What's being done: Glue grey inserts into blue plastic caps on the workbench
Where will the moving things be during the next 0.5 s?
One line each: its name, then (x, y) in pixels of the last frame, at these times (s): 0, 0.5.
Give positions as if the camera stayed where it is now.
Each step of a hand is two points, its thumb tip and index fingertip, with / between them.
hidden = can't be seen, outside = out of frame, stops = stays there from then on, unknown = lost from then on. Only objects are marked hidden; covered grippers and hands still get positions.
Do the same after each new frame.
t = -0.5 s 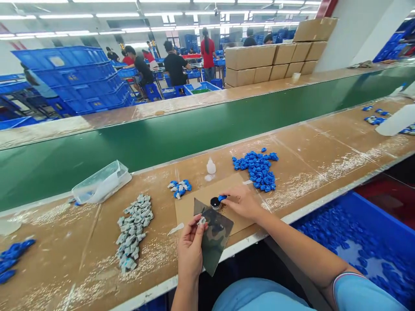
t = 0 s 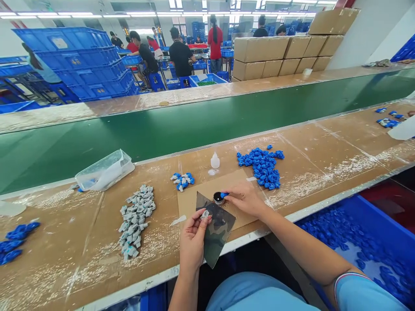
blue plastic cap: (224, 195) (219, 207)
right hand: (225, 197)/(221, 192) (222, 209)/(218, 204)

